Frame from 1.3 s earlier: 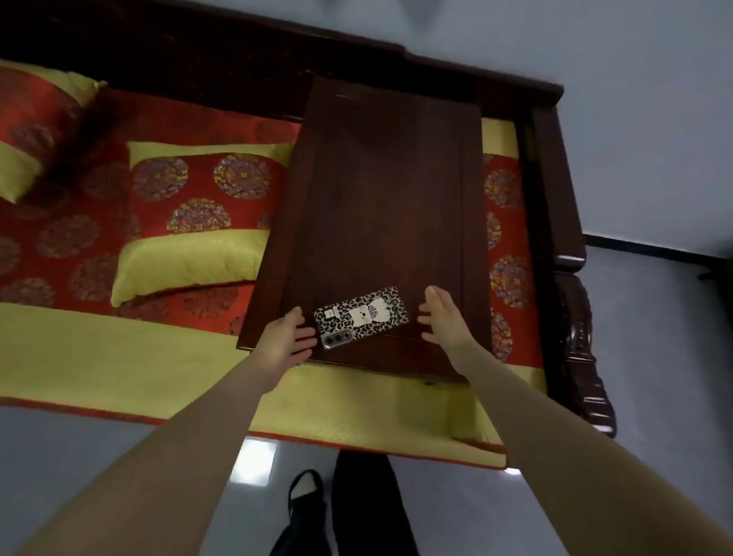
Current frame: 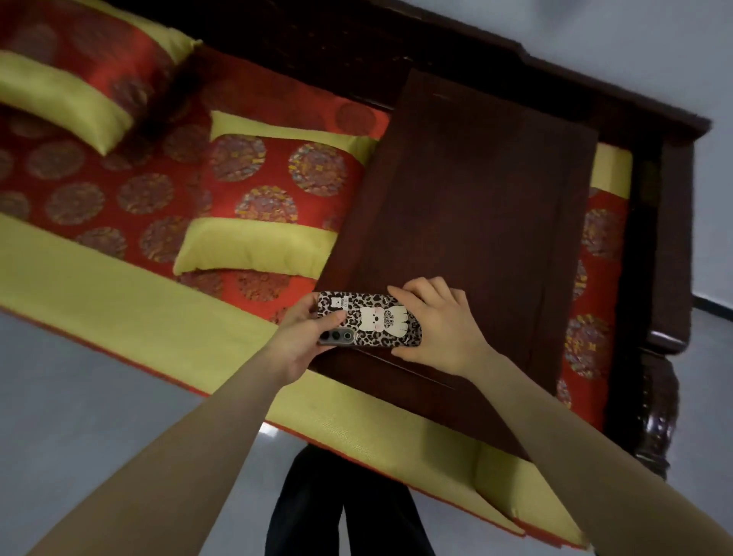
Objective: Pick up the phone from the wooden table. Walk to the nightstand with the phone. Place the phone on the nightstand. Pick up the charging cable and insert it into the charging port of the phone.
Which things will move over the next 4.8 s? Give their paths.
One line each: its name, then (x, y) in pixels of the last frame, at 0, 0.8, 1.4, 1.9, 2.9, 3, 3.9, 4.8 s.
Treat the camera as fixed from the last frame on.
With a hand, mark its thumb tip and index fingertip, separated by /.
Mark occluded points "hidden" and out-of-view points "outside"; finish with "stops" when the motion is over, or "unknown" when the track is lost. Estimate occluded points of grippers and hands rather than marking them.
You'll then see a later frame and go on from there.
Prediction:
phone in leopard-print case: (366, 320) outside outside outside outside outside outside outside
left hand: (345, 315)/(343, 303) outside outside outside outside outside outside outside
right hand: (394, 353)/(391, 288) outside outside outside outside outside outside outside

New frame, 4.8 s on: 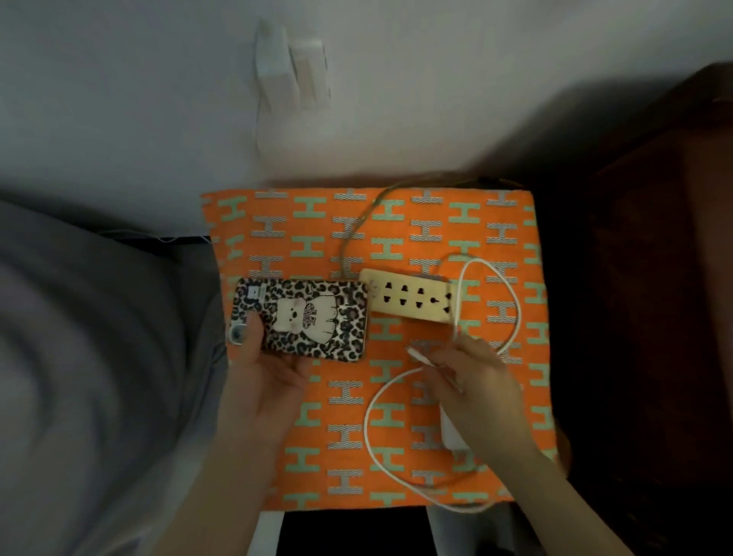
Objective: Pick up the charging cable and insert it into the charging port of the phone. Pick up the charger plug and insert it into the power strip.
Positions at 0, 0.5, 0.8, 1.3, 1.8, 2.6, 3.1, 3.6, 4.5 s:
phone in leopard-print case: (300, 318) (308, 317) (310, 323) (316, 335) (305, 364) (321, 367) stops
white charging cable: (403, 376) (385, 387) (382, 390) (371, 414) (411, 371) (412, 370) (409, 369) (406, 367) (416, 365)
white charger plug: (454, 429) (454, 429) (454, 429) (454, 429) (460, 421) (466, 292) (449, 293) (434, 295) (440, 296)
left hand: (260, 311)/(282, 295) (266, 305)/(292, 305) (261, 311)/(288, 311) (266, 325)/(294, 297) (281, 343)/(288, 329) (394, 318)/(400, 259) unknown
right hand: (427, 373)/(418, 357) (388, 354)/(379, 353) (400, 356)/(388, 363) (411, 369)/(403, 375) (436, 391)/(456, 380) (453, 317)/(470, 256) unknown

